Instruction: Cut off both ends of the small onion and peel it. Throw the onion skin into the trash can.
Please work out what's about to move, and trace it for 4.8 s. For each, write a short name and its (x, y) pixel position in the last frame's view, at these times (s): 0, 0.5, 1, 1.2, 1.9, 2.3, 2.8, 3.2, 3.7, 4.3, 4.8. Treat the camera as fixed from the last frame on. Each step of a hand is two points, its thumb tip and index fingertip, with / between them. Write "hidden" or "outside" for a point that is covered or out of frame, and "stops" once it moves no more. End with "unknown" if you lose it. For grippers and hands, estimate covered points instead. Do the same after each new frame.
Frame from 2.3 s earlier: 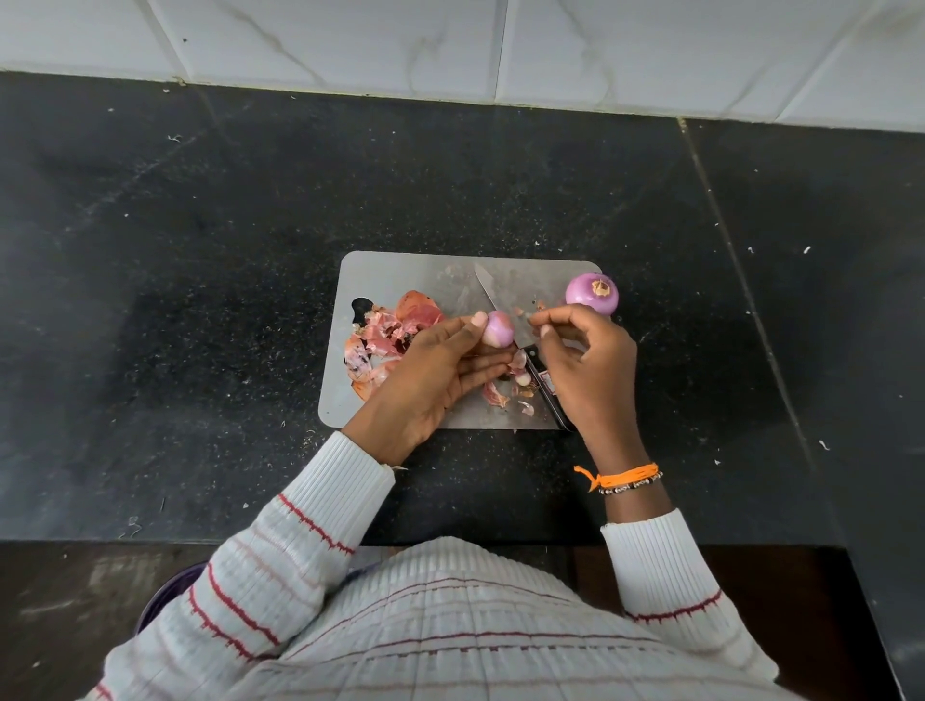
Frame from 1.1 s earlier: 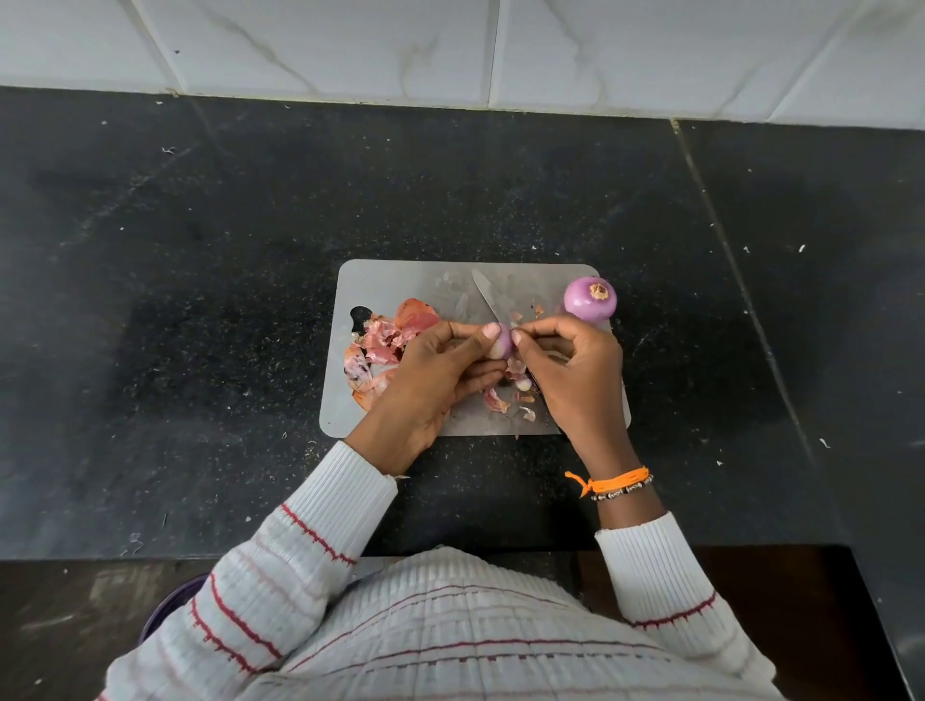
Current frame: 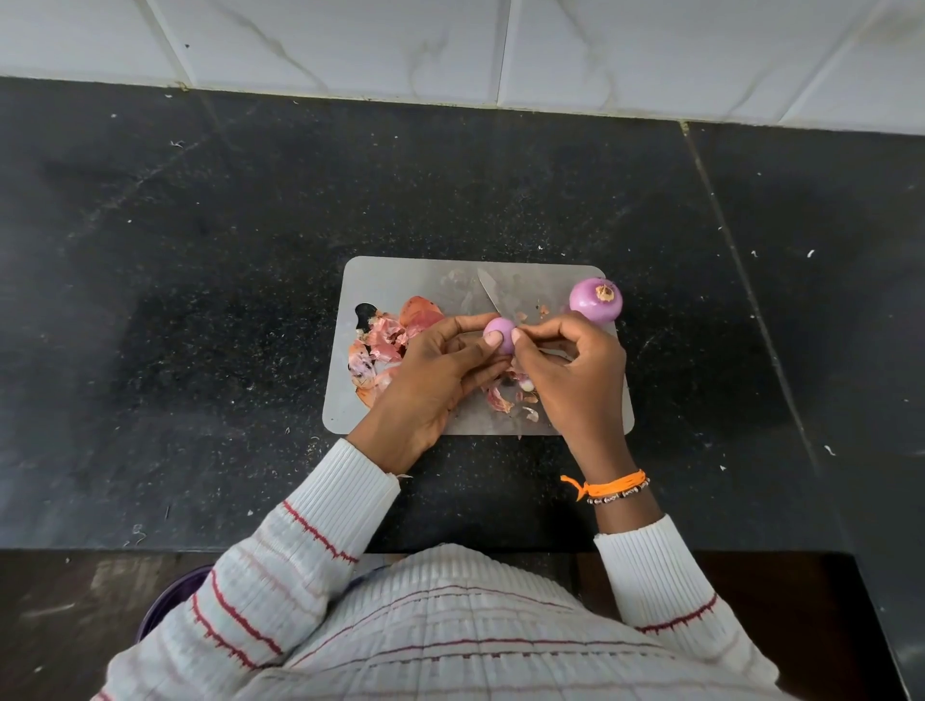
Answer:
small peeled onion: (500, 337) (501, 332) (484, 322) (482, 321) (593, 343) (586, 350) stops
pile of large onion skins: (389, 343) (389, 343) (389, 343) (389, 343) (389, 343) (389, 343) (418, 351) (415, 354) (420, 356) (427, 340) (243, 437)
left hand: (496, 339)/(505, 322) (496, 336)/(506, 323) (467, 309)/(498, 329) (466, 301)/(498, 330) (519, 346)/(539, 354) (523, 368)/(544, 359) (416, 384)/(403, 293) (417, 419)/(377, 299) (405, 359)/(403, 336) (399, 357)/(397, 346) (224, 473)/(207, 458)
right hand: (518, 332)/(522, 333) (539, 323)/(528, 322) (519, 341)/(537, 341) (519, 353)/(512, 337) (587, 342)/(603, 330) (583, 352)/(599, 334) (494, 386)/(482, 352) (438, 398)/(428, 282) (438, 359)/(412, 325) (432, 354)/(428, 335) (223, 472)/(199, 445)

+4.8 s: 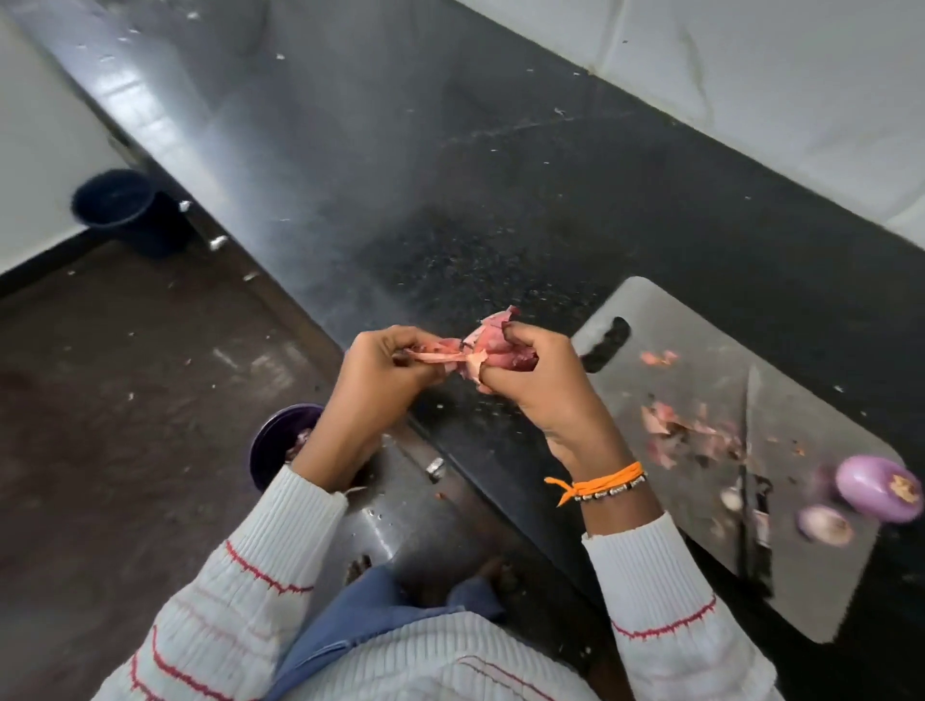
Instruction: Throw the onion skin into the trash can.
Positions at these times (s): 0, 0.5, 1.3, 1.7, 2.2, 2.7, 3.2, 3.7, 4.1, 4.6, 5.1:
black-handled knife: (752, 477) (752, 477) (752, 477) (752, 477) (752, 477) (752, 477) (752, 477) (752, 477) (738, 462) (755, 474) (739, 484)
pile of large onion skins: (473, 351) (217, 397) (281, 450) (304, 457) (304, 457) hidden hidden hidden hidden hidden hidden
left hand: (456, 366)/(462, 349) (180, 414)/(176, 399) (260, 455)/(257, 447) (272, 461)/(276, 448) (234, 418)/(240, 407) (218, 347)/(229, 338) (468, 396)/(485, 401) (651, 459)/(673, 461) (656, 458)/(676, 433) (673, 468)/(708, 466) (665, 463)/(692, 459)
right hand: (461, 367)/(467, 337) (191, 414)/(172, 388) (257, 452)/(258, 436) (293, 447)/(293, 442) (260, 405)/(251, 402) (229, 334)/(205, 330) (509, 410)/(491, 403) (759, 520)/(768, 502) (713, 511)/(731, 490) (749, 506)/(772, 475) (698, 535)/(733, 516)

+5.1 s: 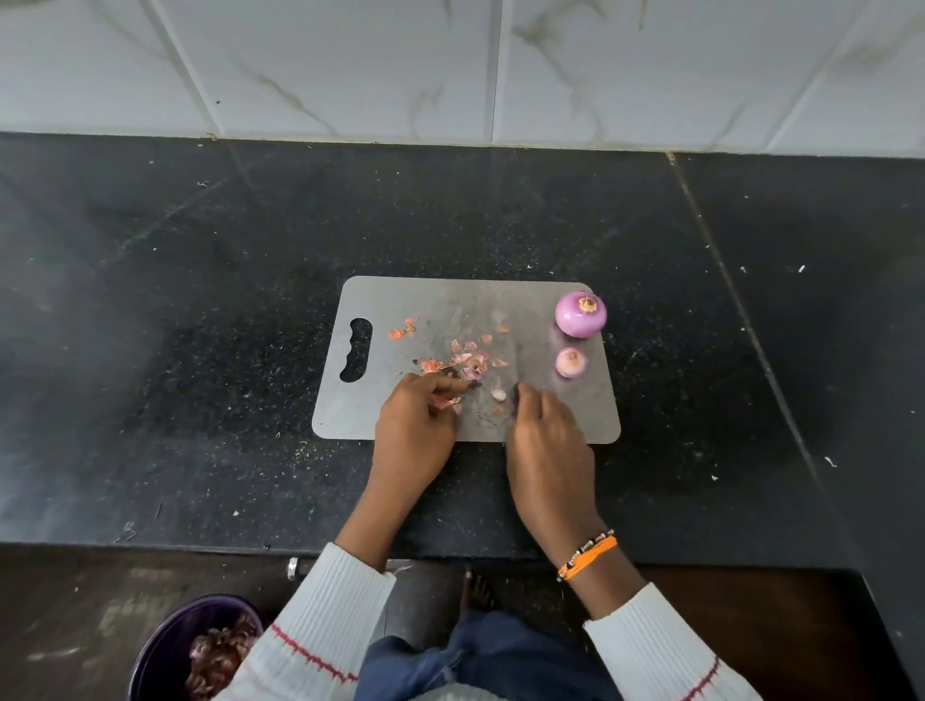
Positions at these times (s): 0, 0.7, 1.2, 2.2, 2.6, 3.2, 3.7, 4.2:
small peeled onion: (571, 363) (539, 342) (517, 328) (517, 330) (575, 355) stops
black-handled knife: (515, 376) (501, 360) (501, 360) (501, 360) (501, 360) (496, 342) (521, 336) (542, 345)
left hand: (455, 402)/(467, 384) (456, 405)/(473, 388) (465, 397)/(485, 379) (458, 389)/(478, 372) (464, 389)/(488, 374) (495, 332)/(429, 304) (461, 310)/(473, 309) (432, 384)/(438, 335)
right hand: (515, 434)/(522, 402) (540, 373)/(549, 352) (519, 338)/(520, 313) (522, 333)/(511, 311) (569, 370)/(576, 346) (503, 390)/(519, 377) (529, 381)/(541, 365) (531, 388)/(519, 357)

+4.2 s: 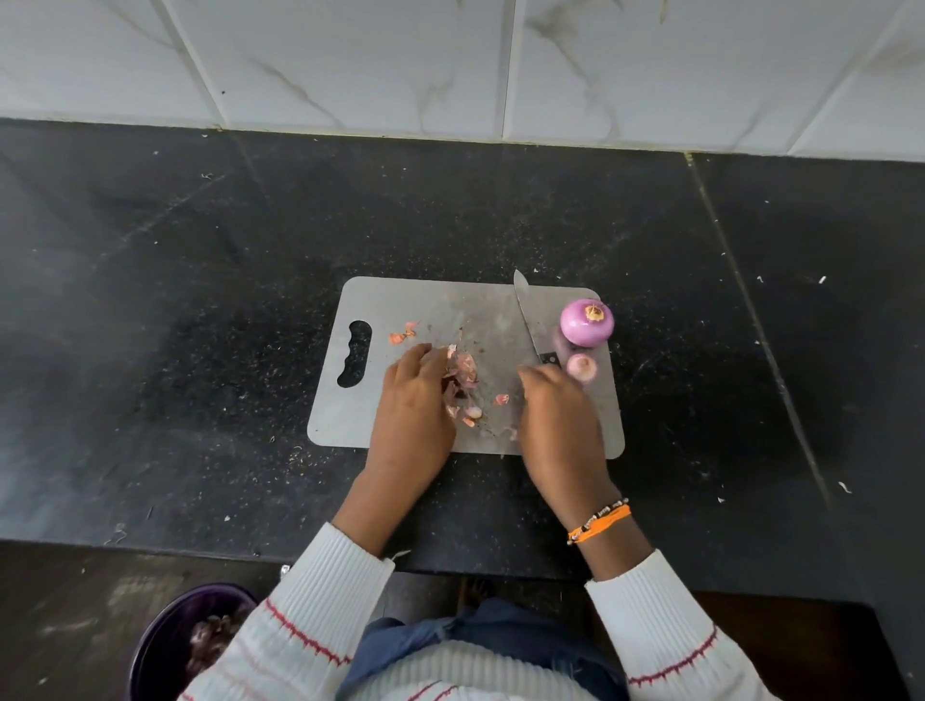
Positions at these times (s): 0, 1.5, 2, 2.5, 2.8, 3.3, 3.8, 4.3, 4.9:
small onion skin scraps: (462, 387) (455, 392) (452, 390) (453, 391) (446, 390) (208, 502) outside (167, 679) (161, 682)
left hand: (429, 392)/(438, 341) (424, 404)/(428, 356) (436, 388)/(444, 385) (432, 393)/(438, 387) (429, 395)/(429, 391) (173, 515)/(153, 524) outside (160, 695)/(147, 695) (155, 699)/(143, 686)
right hand: (531, 399)/(521, 366) (481, 404)/(467, 345) (466, 383)/(454, 379) (472, 387)/(464, 395) (452, 389)/(442, 382) (232, 506)/(209, 498) outside (173, 670)/(174, 662) (175, 660)/(167, 664)

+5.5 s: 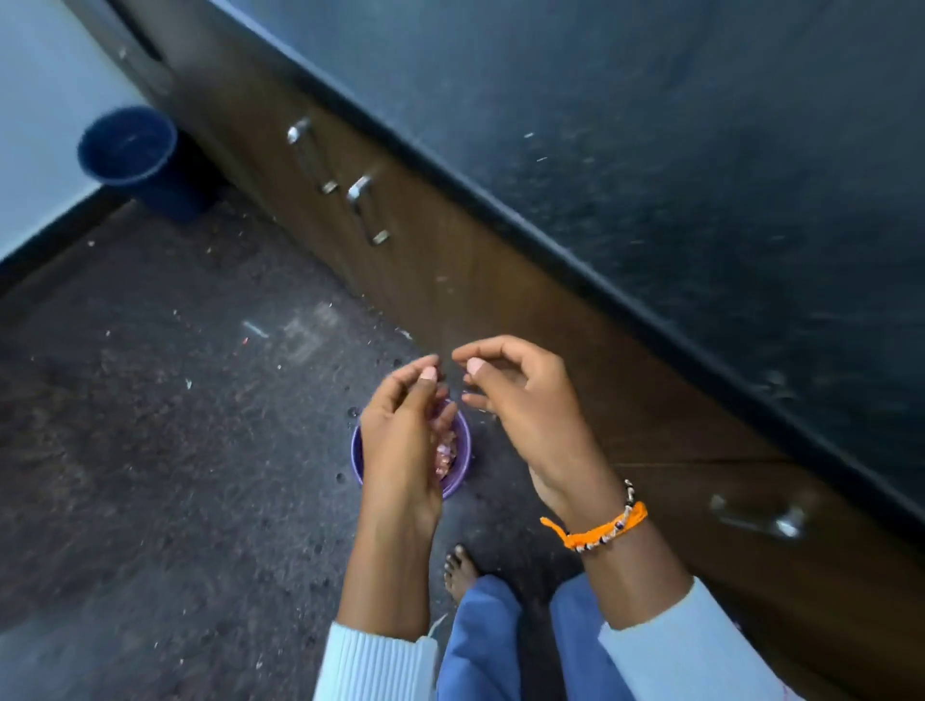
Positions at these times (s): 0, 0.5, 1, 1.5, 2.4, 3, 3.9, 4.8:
left hand: (432, 371)/(439, 358) outside outside outside outside outside outside outside
right hand: (470, 364)/(452, 359) outside outside outside outside outside outside outside

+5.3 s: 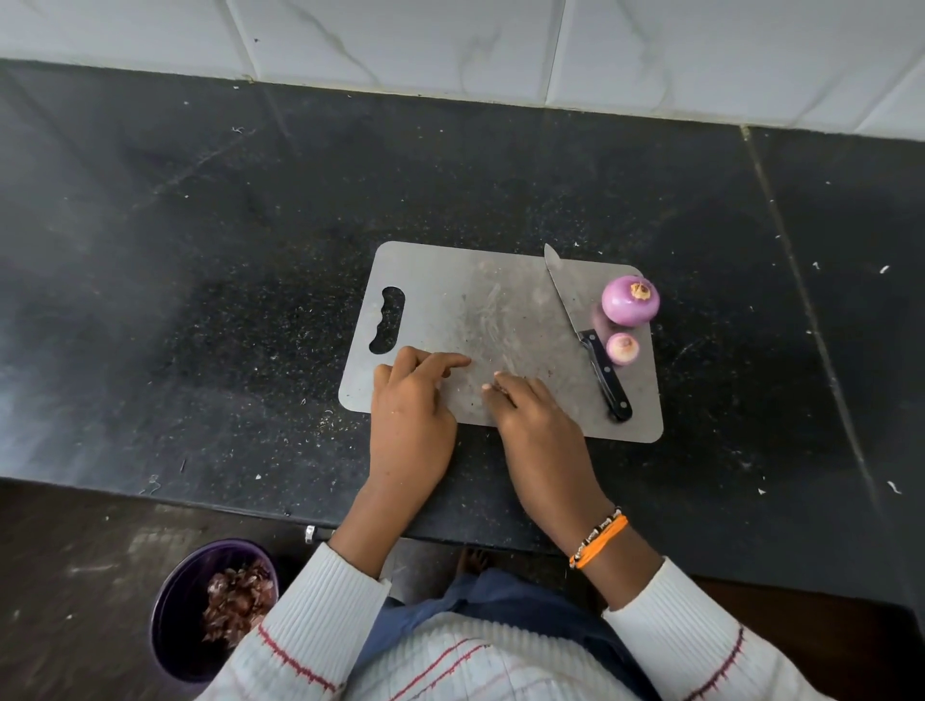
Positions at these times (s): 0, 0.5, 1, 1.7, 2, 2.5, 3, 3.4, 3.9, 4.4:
tiny onion skin flakes: (490, 384) (420, 397) (321, 414) (108, 610) (190, 602) (128, 601) (5, 598) hidden hidden hidden
left hand: (416, 390)/(465, 357) (425, 388)/(472, 355) (286, 435)/(306, 407) (69, 680)/(68, 660) (143, 665)/(145, 649) (138, 660)/(139, 646) (12, 629)/(11, 608) (15, 519)/(18, 500) (443, 360)/(464, 356) (542, 294)/(564, 293)
right hand: (506, 437)/(495, 406) (517, 425)/(506, 415) (334, 412)/(312, 409) (119, 612)/(106, 609) (192, 605)/(187, 605) (189, 608)/(177, 611) (33, 594)/outside (44, 572)/(46, 568) (471, 390)/(469, 369) (612, 302)/(622, 271)

